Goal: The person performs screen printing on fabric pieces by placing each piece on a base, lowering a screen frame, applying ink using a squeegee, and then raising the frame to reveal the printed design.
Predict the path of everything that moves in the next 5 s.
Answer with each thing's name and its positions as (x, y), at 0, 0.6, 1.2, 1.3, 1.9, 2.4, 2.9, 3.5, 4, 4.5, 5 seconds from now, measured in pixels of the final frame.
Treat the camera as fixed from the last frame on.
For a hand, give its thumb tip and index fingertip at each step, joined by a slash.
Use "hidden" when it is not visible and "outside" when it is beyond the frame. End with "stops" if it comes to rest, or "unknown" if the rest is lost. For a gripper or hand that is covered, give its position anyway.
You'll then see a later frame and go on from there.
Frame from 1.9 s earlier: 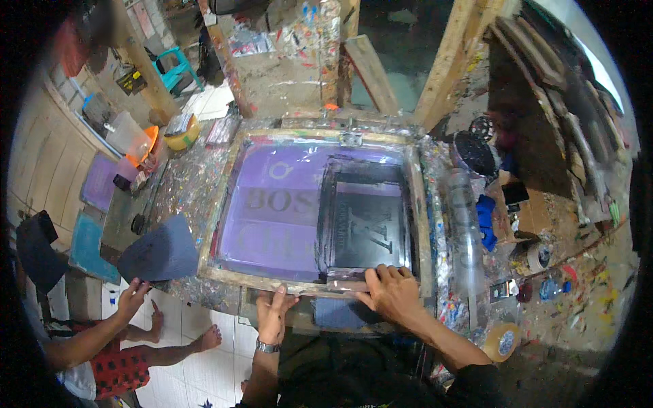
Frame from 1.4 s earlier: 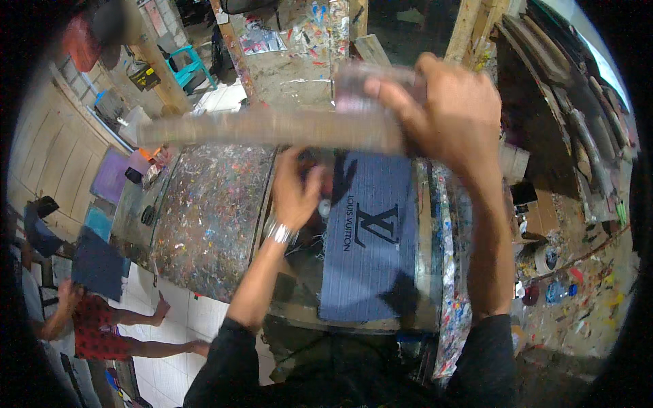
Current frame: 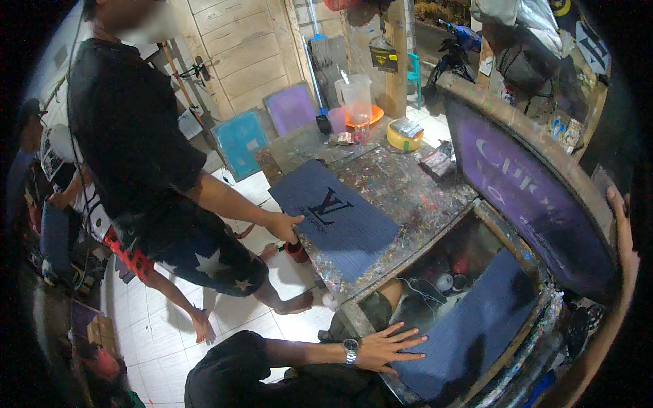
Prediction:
wooden screen frame with purple mesh: hidden (465, 275) (464, 286) (464, 286) (529, 274) (552, 208) (530, 206) (467, 283) (464, 284) (479, 283) (556, 231)
wooden squeegee: hidden (466, 335) (495, 295) (464, 325) (559, 255) (598, 184) (597, 207) (456, 338) (504, 282) (470, 339) (578, 198)
blue fabric piece: (471, 331) (471, 331) (471, 331) (471, 331) (471, 331) (473, 319) (341, 206) (341, 206) hidden hidden hidden
left hand: (392, 375)/(425, 355) (397, 311)/(392, 305) (382, 314)/(379, 305) (383, 316)/(381, 308) (456, 237)/(461, 229) (471, 253)/(470, 247) (345, 218)/(328, 195) (400, 317)/(394, 306) (393, 319)/(388, 309) (391, 302)/(397, 300) (483, 269)/(489, 253)

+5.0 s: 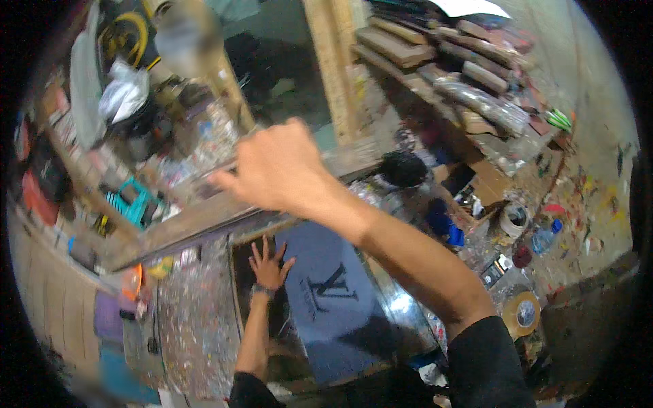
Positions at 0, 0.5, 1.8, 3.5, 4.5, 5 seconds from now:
wooden screen frame with purple mesh: (250, 204) (224, 184) (287, 289) (213, 190) (288, 285) (285, 292)
wooden squeegee: (212, 184) (218, 126) (299, 224) (217, 119) (317, 271) (324, 309)
blue fabric piece: (332, 298) (192, 351) (184, 348) hidden hidden hidden
blue fabric piece: hidden (314, 298) (314, 298) (191, 350) (179, 336) (179, 336)
left hand: (291, 260)/(281, 247) (167, 383)/(160, 387) (281, 356)/(284, 353) (166, 386)/(167, 387) (281, 356)/(285, 356) (279, 363)/(284, 362)
right hand: (223, 180)/(259, 167) (215, 126)/(257, 110) (307, 234)/(310, 214) (209, 126)/(254, 108) (328, 272)/(328, 261) (327, 314)/(339, 294)

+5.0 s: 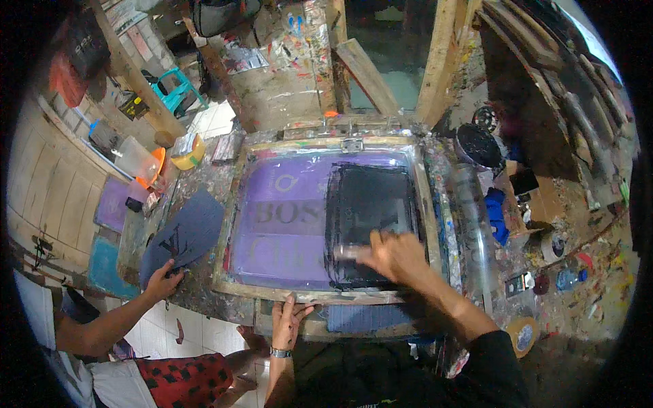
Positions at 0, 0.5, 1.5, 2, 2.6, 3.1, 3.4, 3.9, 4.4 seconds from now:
wooden screen frame with purple mesh: (324, 219) (331, 191) (295, 91) (300, 229) (315, 216) (322, 215) (315, 179) (311, 92) (312, 75)
wooden squeegee: (360, 252) (368, 182) (360, 9) (354, 255) (353, 151) (361, 278) (351, 174) (310, 17) outside
blue fabric piece: (367, 318) (367, 318) (186, 242) stops
left hand: (287, 296)/(291, 296) (245, 242)/(255, 228) (171, 271)/(151, 275) (289, 285)/(293, 279) (284, 292)/(290, 291) (282, 290)/(287, 288) (250, 236)/(254, 226) (337, 189)/(333, 176) (347, 182)/(335, 160)
right hand: (361, 258)/(381, 241) (359, 200)/(402, 175) (351, 9)/(402, 14) (372, 263)/(382, 248) (360, 163)/(372, 146) (366, 288)/(387, 273) (361, 178)/(405, 158) (335, 13)/(379, 15) outside

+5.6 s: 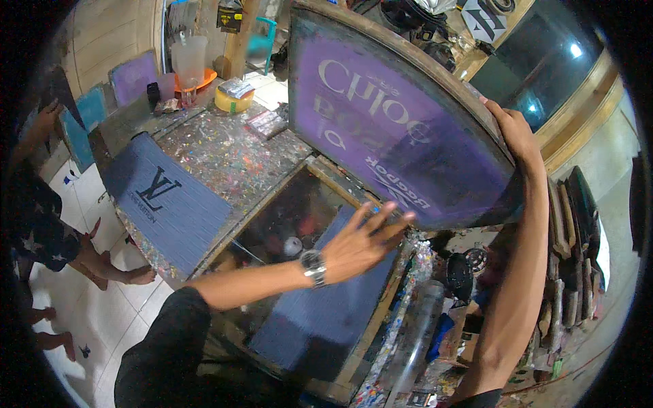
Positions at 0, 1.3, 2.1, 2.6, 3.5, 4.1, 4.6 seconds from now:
wooden screen frame with purple mesh: (403, 122) (393, 127) (400, 131) (399, 129) (401, 116) (306, 246) (305, 246)
wooden squeegee: (477, 96) (461, 102) (465, 99) (471, 100) (481, 100) (323, 298) (357, 244)
left hand: (380, 254)/(396, 234) (409, 235)/(412, 216) (407, 227)/(414, 219) (308, 215)/(320, 206) (274, 359)/(291, 337) (247, 288)/(240, 274) (236, 294)/(233, 280)
right hand: (487, 98)/(490, 123) (479, 109)/(490, 134) (479, 105)/(488, 128) (480, 104)/(489, 128) (483, 116)/(497, 143) (325, 310)/(343, 303) (360, 260)/(371, 253)

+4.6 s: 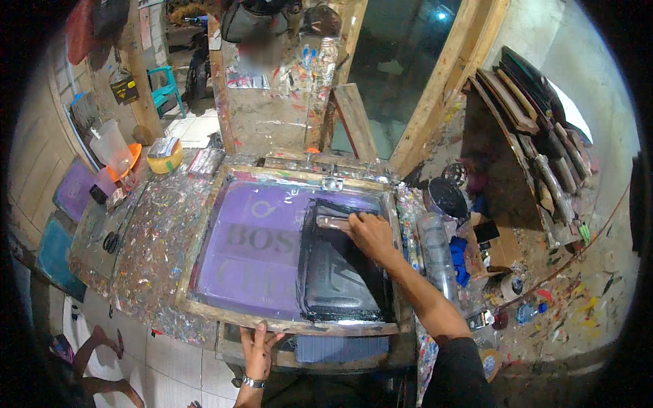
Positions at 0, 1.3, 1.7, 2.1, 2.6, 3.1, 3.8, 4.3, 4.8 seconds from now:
wooden screen frame with purple mesh: (293, 250) (300, 253) (302, 253) (316, 196) (317, 110) (315, 116) (316, 117) (316, 144) (311, 137)
wooden squeegee: (337, 222) (332, 204) (328, 312) (362, 169) (385, 54) (384, 68) (362, 54) (361, 97) (363, 98)
blue fabric piece: (342, 348) (342, 348) (342, 348) (342, 348) (335, 293) (119, 279) hidden hidden hidden
left hand: (262, 325)/(253, 315) (252, 327)/(253, 320) (256, 324)/(248, 313) (259, 220)/(256, 207) (290, 234)/(287, 221) (88, 251)/(79, 240) (323, 365)/(321, 332) (327, 324)/(323, 292) (336, 294)/(334, 277)
right hand: (347, 235)/(353, 223) (337, 212)/(350, 199) (337, 319)/(350, 308) (369, 174)/(400, 164) (393, 48)/(412, 58) (394, 69)/(412, 72) (374, 55)/(396, 69) (368, 98)/(399, 109) (370, 97)/(399, 109)

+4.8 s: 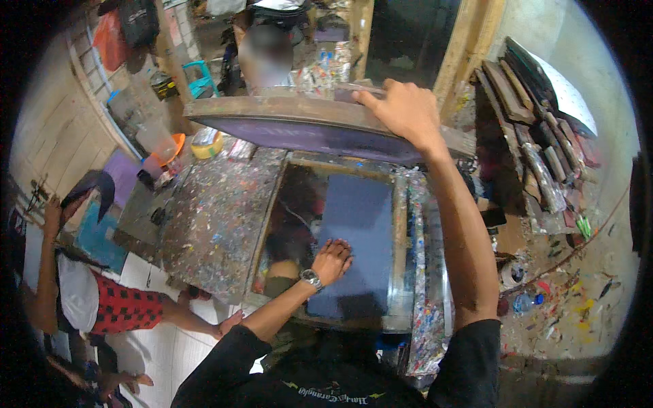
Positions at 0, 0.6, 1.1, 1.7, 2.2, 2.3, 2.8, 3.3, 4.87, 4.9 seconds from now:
wooden screen frame with purple mesh: (321, 128) (318, 222) (309, 221) (311, 221) (311, 220) (306, 221) (320, 222) (326, 168) (316, 121) (316, 126)
wooden squeegee: (357, 96) (344, 256) (348, 202) (359, 243) (353, 244) (346, 200) (340, 275) (356, 149) (364, 85) (363, 94)
left hand: (350, 260)/(350, 245) (285, 269)/(283, 270) (283, 274)/(283, 275) (285, 276)/(280, 277) (290, 274)/(286, 272) (285, 275)/(282, 275) (281, 276)/(285, 279) (303, 191)/(289, 177) (332, 305)/(325, 269) (331, 297)/(319, 259)
right hand: (359, 96)/(391, 102) (350, 264)/(356, 249) (350, 212)/(363, 199) (355, 248)/(377, 245) (354, 250)/(361, 237) (348, 208)/(361, 193) (342, 279)/(356, 269) (357, 153)/(389, 147) (361, 88)/(397, 95) (361, 95)/(397, 101)

